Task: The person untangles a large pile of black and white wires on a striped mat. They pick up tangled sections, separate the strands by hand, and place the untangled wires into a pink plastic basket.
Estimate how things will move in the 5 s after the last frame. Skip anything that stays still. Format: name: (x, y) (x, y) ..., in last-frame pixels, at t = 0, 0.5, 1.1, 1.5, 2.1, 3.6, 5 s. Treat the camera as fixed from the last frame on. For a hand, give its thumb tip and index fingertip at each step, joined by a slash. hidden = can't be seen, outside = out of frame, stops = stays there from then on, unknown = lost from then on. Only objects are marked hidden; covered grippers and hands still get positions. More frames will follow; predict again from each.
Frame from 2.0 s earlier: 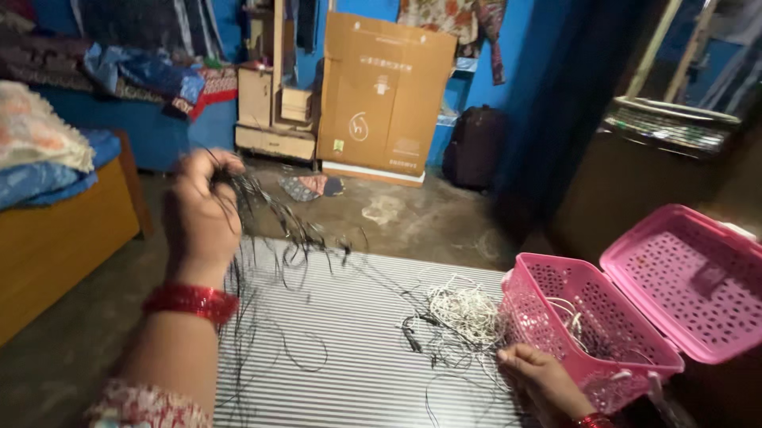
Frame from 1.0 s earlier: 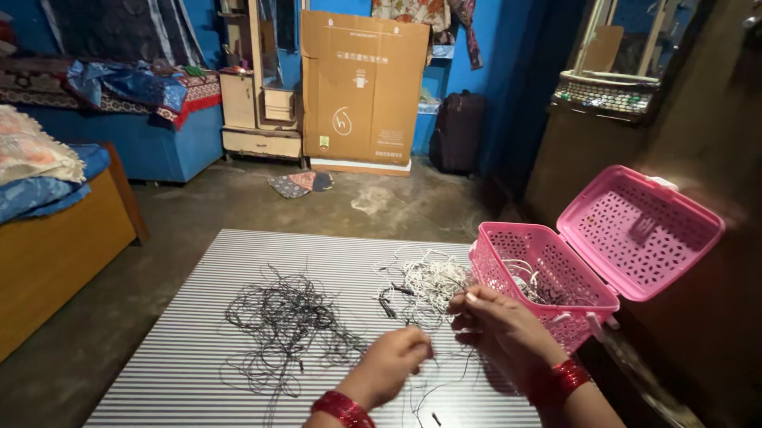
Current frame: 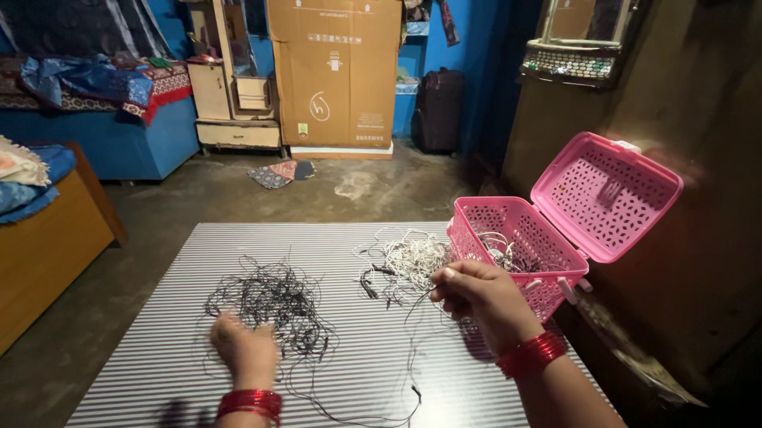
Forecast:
tangled black wires: (272, 306) (265, 309) (264, 306) (258, 306) (268, 312) (271, 308) (292, 303)
left hand: (268, 328)/(234, 317) (396, 315)/(406, 329) (373, 322)/(368, 326) (343, 290)/(341, 297) (393, 341)/(393, 350) (370, 335)/(372, 341) (393, 334)/(399, 323)
right hand: (449, 271)/(437, 281) (449, 278)/(439, 286) (465, 288)/(460, 280) (398, 318)/(391, 338) (408, 296)/(395, 296) (408, 319)/(410, 340) (416, 320)/(409, 323)

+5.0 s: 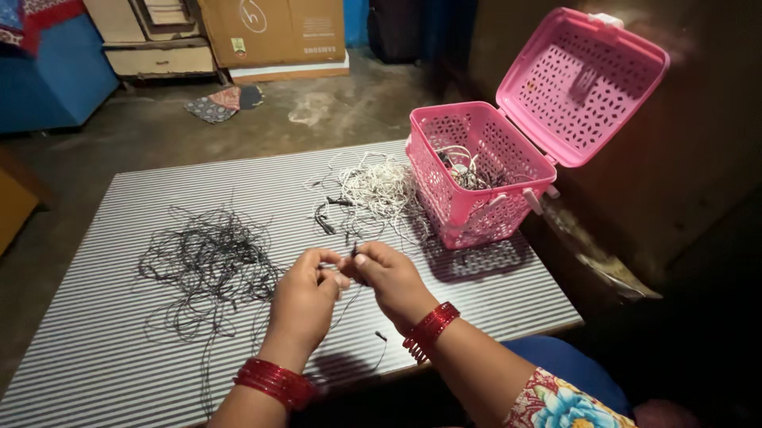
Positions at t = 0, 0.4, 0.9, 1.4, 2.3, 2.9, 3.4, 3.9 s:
tangled black wires: (214, 262) (229, 256) (250, 259) (274, 272) (210, 263) (192, 267) (208, 264) (202, 275)
left hand: (331, 279)/(339, 266) (378, 238)/(381, 235) (431, 204)/(438, 196) (434, 181)/(448, 161) (281, 354)/(297, 337) (230, 346)/(228, 330) (212, 311)/(216, 300) (263, 355)/(240, 312)
right hand: (358, 259)/(351, 264) (374, 241)/(371, 251) (452, 192)/(444, 191) (482, 187)/(497, 170) (325, 390)/(312, 324) (350, 341)/(353, 337) (398, 213)/(395, 217) (367, 288)/(369, 289)

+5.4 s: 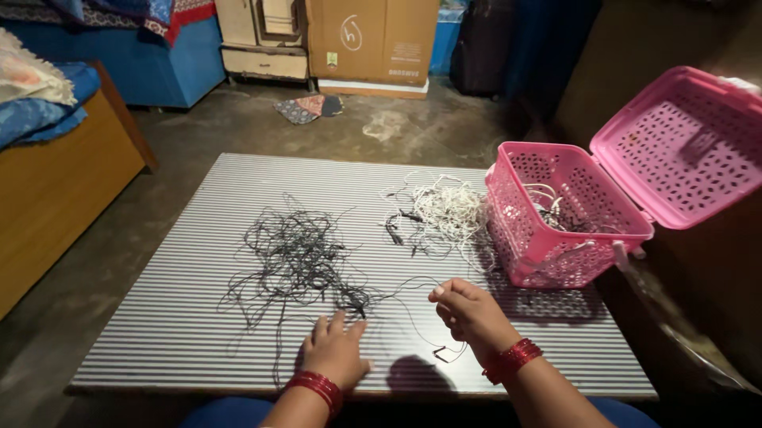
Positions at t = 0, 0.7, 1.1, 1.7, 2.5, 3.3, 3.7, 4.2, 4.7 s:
tangled black wires: (295, 256) (334, 268) (318, 242) (317, 273) (329, 272) (327, 265) (320, 268) (332, 264) (348, 281)
left hand: (372, 365)/(361, 322) (308, 302)/(304, 300) (225, 143)/(225, 146) (390, 290)/(396, 274) (368, 281)/(372, 276) (224, 206)/(219, 197) (371, 256)/(372, 238) (418, 273)/(420, 277) (362, 232)/(373, 240)
right hand: (437, 292)/(438, 302) (586, 209)/(573, 218) (545, 265)/(537, 271) (489, 282)/(499, 266) (432, 294)/(433, 293) (495, 265)/(483, 274) (491, 255)/(471, 259) (497, 248)/(450, 256) (449, 291)/(443, 284)

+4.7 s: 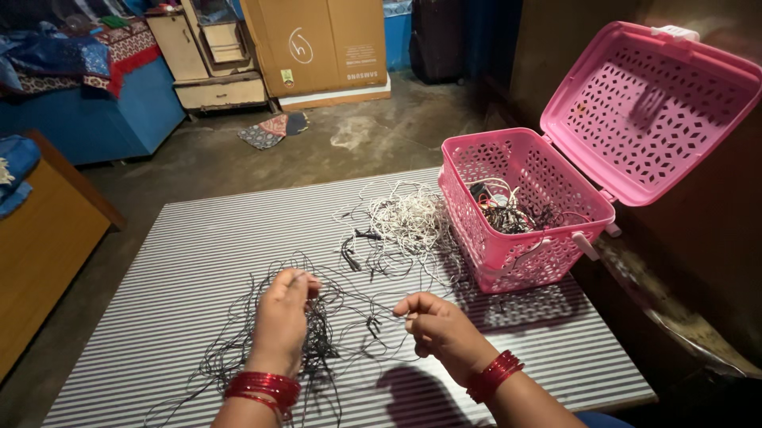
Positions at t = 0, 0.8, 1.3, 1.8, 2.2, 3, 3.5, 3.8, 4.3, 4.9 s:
tangled black wires: (298, 333) (295, 323) (297, 321) (289, 330) (283, 332) (347, 347) (295, 318) (289, 317) (305, 331) (247, 363)
left hand: (302, 276)/(316, 283) (180, 235)/(188, 228) (136, 247)/(76, 225) (56, 282)/(31, 269) (165, 248)/(173, 238) (417, 165)/(421, 146) (373, 340)/(375, 322) (358, 344)/(355, 332) (282, 315)/(292, 310) (178, 362)/(183, 353)
right hand: (410, 324)/(402, 317) (457, 292)/(460, 284) (478, 289)/(484, 281) (482, 292)/(486, 280) (435, 307)/(434, 286) (395, 327)/(392, 320) (401, 318)/(396, 314) (408, 304)/(410, 309) (438, 292)/(441, 301) (504, 254)/(497, 272)

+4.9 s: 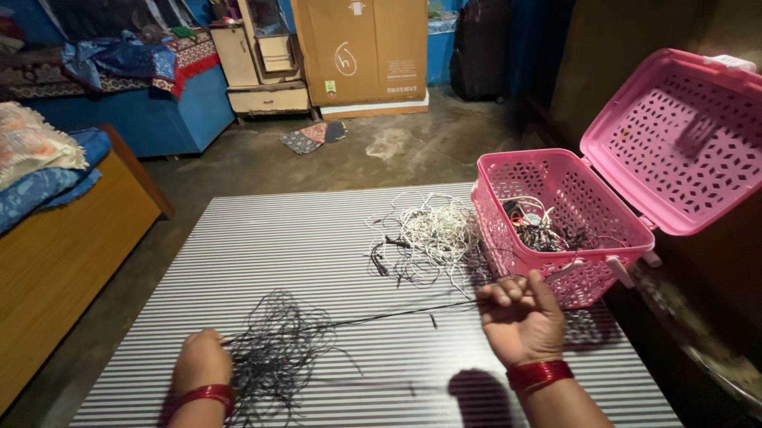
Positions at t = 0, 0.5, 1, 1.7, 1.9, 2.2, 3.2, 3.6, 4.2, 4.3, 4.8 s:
tangled black wires: (276, 351) (212, 360) (229, 323) (362, 352) (345, 350) (333, 349) (315, 350) (310, 355) (295, 377) (289, 385) (292, 379)
left hand: (212, 344)/(217, 337) (141, 335)/(148, 330) (205, 218)/(208, 216) (375, 279)/(381, 281) (328, 263)/(335, 264) (257, 258)/(269, 260) (180, 309)/(184, 306) (178, 321)/(182, 324) (306, 292)/(293, 254) (369, 309)/(359, 254) (286, 262)/(294, 273)
right hand: (535, 270)/(527, 287) (567, 260)/(564, 271) (468, 326)/(478, 324) (415, 328)/(409, 321) (423, 329)/(427, 331) (453, 299)/(451, 303) (514, 274)/(569, 245) (497, 282)/(489, 270) (434, 269)/(419, 255) (396, 268)/(379, 255) (432, 262)/(441, 250)

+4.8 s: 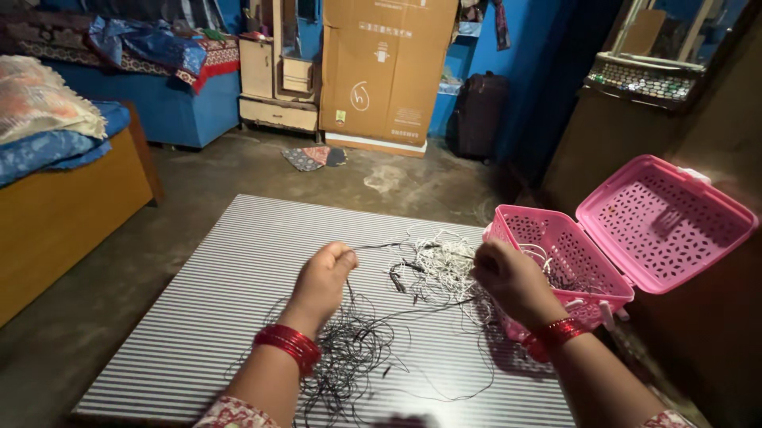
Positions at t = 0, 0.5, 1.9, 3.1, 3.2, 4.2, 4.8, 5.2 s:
tangled black wires: (343, 354) (332, 351) (404, 372) (421, 367) (425, 367) (465, 306) (502, 279) (486, 359)
left hand: (352, 254)/(355, 265) (289, 216)/(298, 223) (190, 290)/(189, 286) (385, 289)/(391, 293) (327, 259)/(336, 262) (204, 235)/(220, 242) (167, 201)/(179, 210) (132, 223)/(142, 226)
right hand: (472, 274)/(480, 266) (494, 290)/(498, 294) (599, 287)/(602, 255) (437, 304)/(442, 303) (463, 305)/(465, 301) (590, 144)/(574, 150) (601, 111)/(595, 88) (517, 200)/(515, 187)

